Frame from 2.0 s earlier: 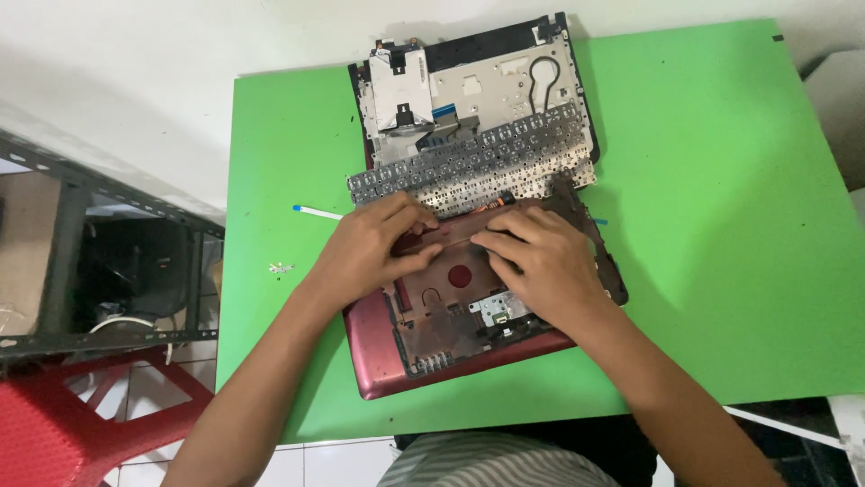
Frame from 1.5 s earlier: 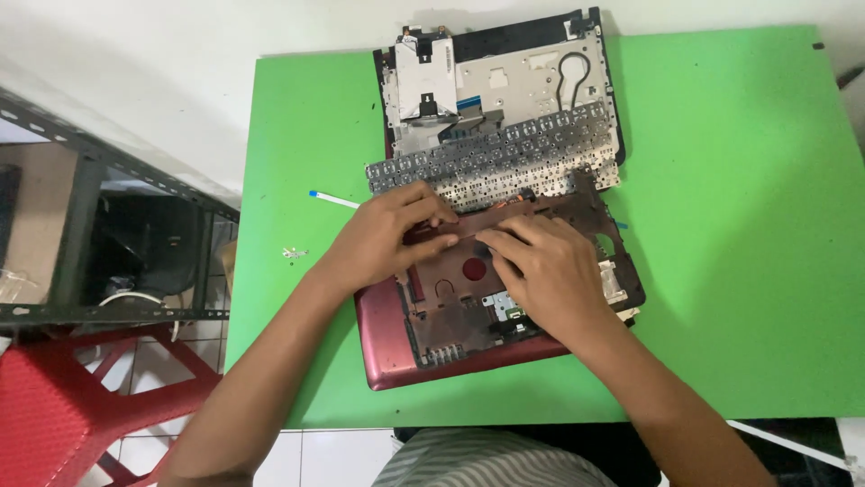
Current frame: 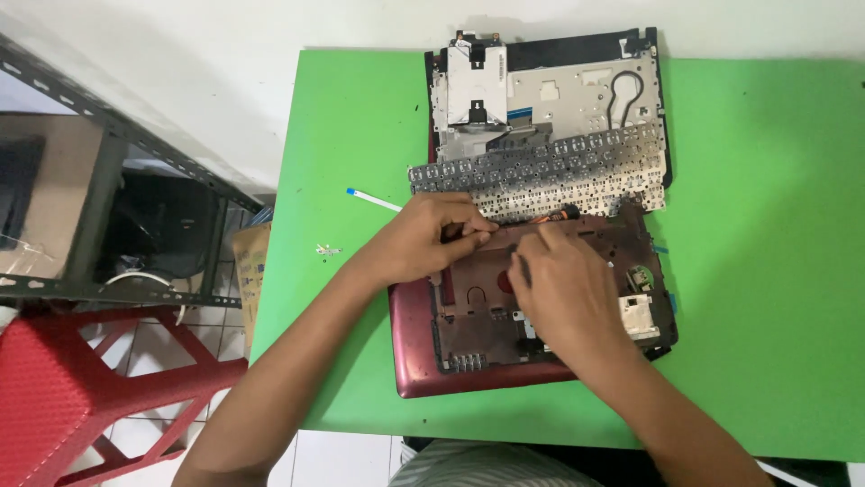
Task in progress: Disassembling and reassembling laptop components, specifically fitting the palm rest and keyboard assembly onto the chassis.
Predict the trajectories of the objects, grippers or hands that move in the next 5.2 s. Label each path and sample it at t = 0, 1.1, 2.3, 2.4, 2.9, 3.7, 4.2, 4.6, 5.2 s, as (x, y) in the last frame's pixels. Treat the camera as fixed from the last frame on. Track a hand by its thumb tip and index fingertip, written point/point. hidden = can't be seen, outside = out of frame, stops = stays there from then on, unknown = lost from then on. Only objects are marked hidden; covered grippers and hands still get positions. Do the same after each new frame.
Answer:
small black sponge: (524, 268) (529, 264) (486, 281) (486, 286) (484, 296) (482, 291) (469, 260) (450, 269) (454, 309)
left hand: (483, 239)/(486, 243) (483, 240)/(482, 238) (479, 238)/(481, 240) (481, 238)/(479, 240) (482, 238)/(479, 239) (480, 238)/(479, 237) (452, 181)/(478, 192) (472, 207)/(478, 213) (483, 225)/(476, 222)
right hand: (520, 257)/(531, 262) (524, 251)/(530, 258) (467, 286)/(470, 295) (471, 293)/(470, 300) (473, 306)/(470, 312) (466, 300)/(475, 307) (446, 263)/(447, 256) (438, 274)/(443, 279) (438, 322)/(442, 320)

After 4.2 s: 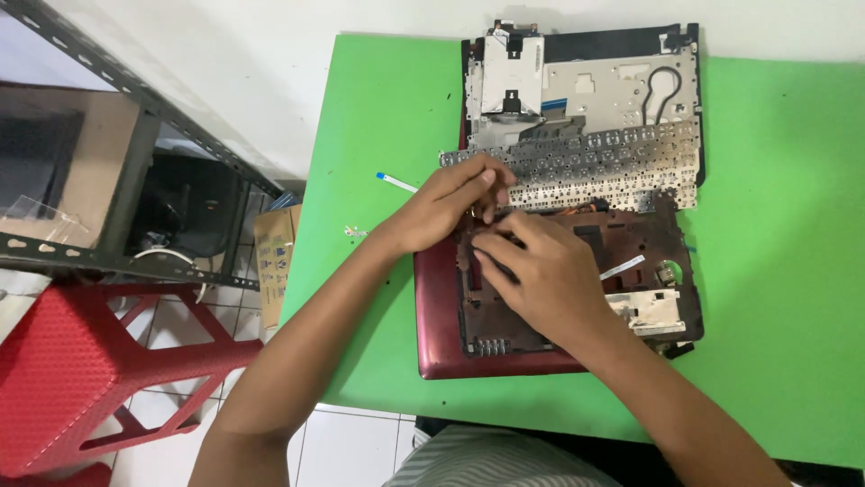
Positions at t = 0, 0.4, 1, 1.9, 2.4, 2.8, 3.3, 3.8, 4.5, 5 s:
black laptop palm rest panel: (576, 280) (578, 287) (581, 298) (571, 283) (575, 277) (574, 285) (573, 287) (571, 287) (571, 285) (583, 287)
small black sponge: (501, 250) (480, 258) (485, 298) (648, 238) (643, 235) (631, 253) (628, 246) (706, 226) (682, 237) (718, 240)
left hand: (488, 170)/(513, 183) (507, 197)/(512, 204) (516, 216)/(509, 213) (538, 249)/(540, 226) (544, 247)/(550, 224) (547, 253)/(536, 235) (541, 257)/(531, 239) (541, 257)/(535, 237) (537, 250)/(544, 223) (551, 255)/(560, 219)
right hand: (478, 252)/(479, 245) (469, 263)/(473, 268) (468, 310)/(472, 308) (632, 250)/(627, 232) (630, 241)/(626, 224) (612, 256)/(601, 244) (610, 256)/(597, 240) (688, 217)/(690, 199) (666, 234)/(667, 218) (693, 235)/(700, 218)

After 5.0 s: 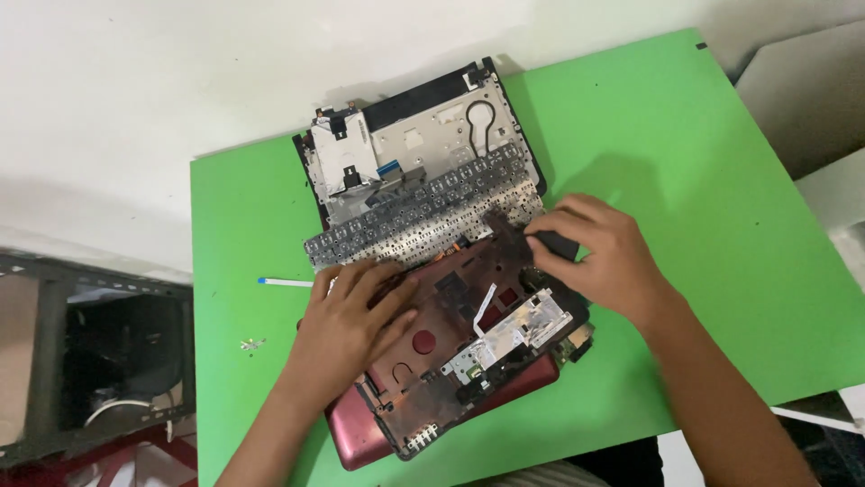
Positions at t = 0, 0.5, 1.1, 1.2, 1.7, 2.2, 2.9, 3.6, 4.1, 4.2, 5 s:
black laptop palm rest panel: (453, 333) (447, 333) (260, 211) (282, 222) (421, 304) (424, 209) (418, 225) (428, 267) (408, 268) stops
small black sponge: (556, 245) (593, 205) (626, 180) (621, 184) (609, 191) (548, 248) (555, 264) (558, 278) (546, 277) stops
left hand: (413, 314)/(410, 278) (474, 410)/(463, 326) (216, 321)/(212, 300) (290, 336)/(272, 309) (420, 378)/(397, 339) (416, 256)/(399, 227) (353, 318)/(359, 295) (318, 270)/(307, 242) (360, 270)/(362, 242) stops
right hand: (537, 246)/(532, 232) (578, 203)/(576, 188) (607, 175)/(612, 163) (603, 180)/(607, 167) (594, 185)/(594, 174) (513, 244)/(496, 233) (536, 252)/(524, 248) (537, 275)/(533, 282) stops

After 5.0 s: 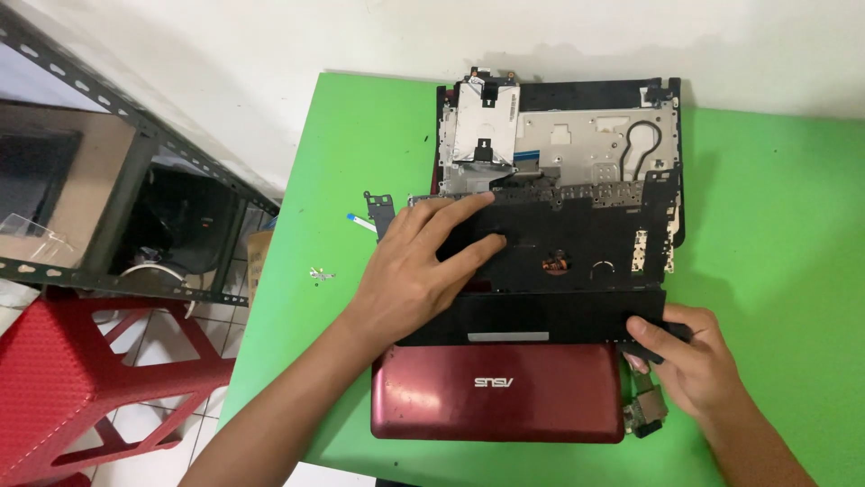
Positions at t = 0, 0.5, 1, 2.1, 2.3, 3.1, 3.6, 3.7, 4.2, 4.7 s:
small black sponge: (660, 340) (659, 342) (661, 341) (664, 342) (663, 341) (662, 340) (662, 341) (661, 341) (665, 337) (681, 348)
left hand: (483, 254)/(498, 234) (483, 255)/(498, 237) (483, 252)/(491, 235) (485, 262)/(493, 244) (477, 261)/(496, 242) (474, 259)/(492, 240) (475, 258)/(493, 238) (476, 259)/(494, 239) (505, 251)/(497, 239) (387, 175)/(403, 170)

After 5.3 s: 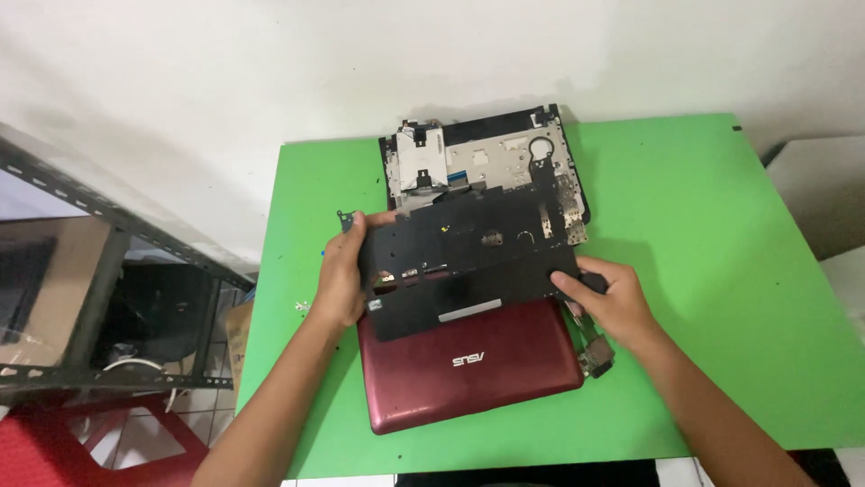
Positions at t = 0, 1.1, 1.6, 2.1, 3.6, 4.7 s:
small black sponge: (585, 285) (346, 252) (423, 240) (439, 262) (480, 252) (392, 316)
left hand: (359, 213)/(394, 217) (319, 234)/(378, 224) (337, 220)/(393, 228) (335, 224)/(389, 229) (337, 217)/(380, 223) (345, 229)/(397, 220)
right hand: (559, 279)/(555, 274) (348, 248)/(324, 230) (434, 254)/(416, 237) (447, 270)/(431, 253) (477, 252)/(471, 231) (396, 301)/(379, 293)

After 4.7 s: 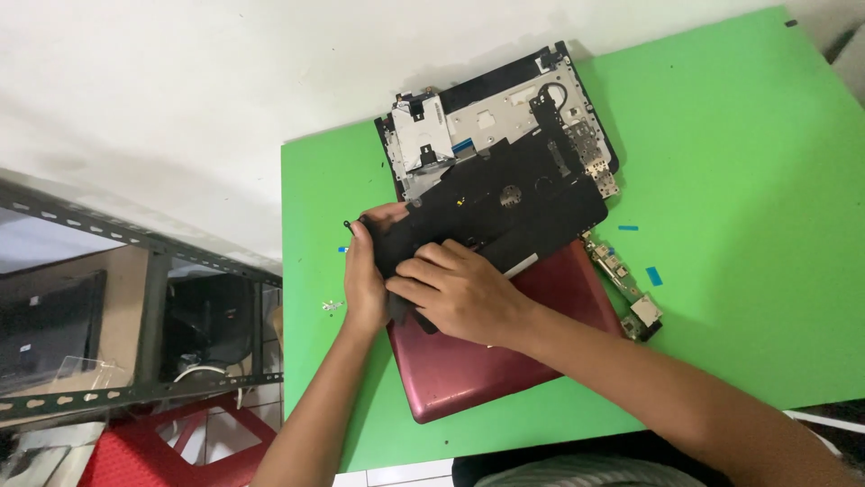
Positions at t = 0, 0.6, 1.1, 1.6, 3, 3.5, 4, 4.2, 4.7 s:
black laptop palm rest panel: (487, 225) (476, 232) (471, 232) (477, 240) (487, 251) (488, 249) (479, 239) stops
small black sponge: (408, 306) (470, 247) (557, 194) (515, 197) (482, 217) (597, 145) (569, 175) (581, 180) (532, 217)
left hand: (343, 224)/(399, 205) (347, 207)/(401, 215) (335, 215)/(391, 207) (340, 226)/(395, 220) (350, 232)/(408, 227) (352, 235)/(407, 231) (338, 231)/(393, 224) stops
right hand: (410, 289)/(390, 285) (486, 240)/(455, 230) (552, 196)/(547, 175) (520, 197)/(507, 179) (490, 212)/(475, 198) (586, 137)/(581, 119) (573, 180)/(570, 159) (580, 199)/(590, 176) (528, 222)/(527, 200)

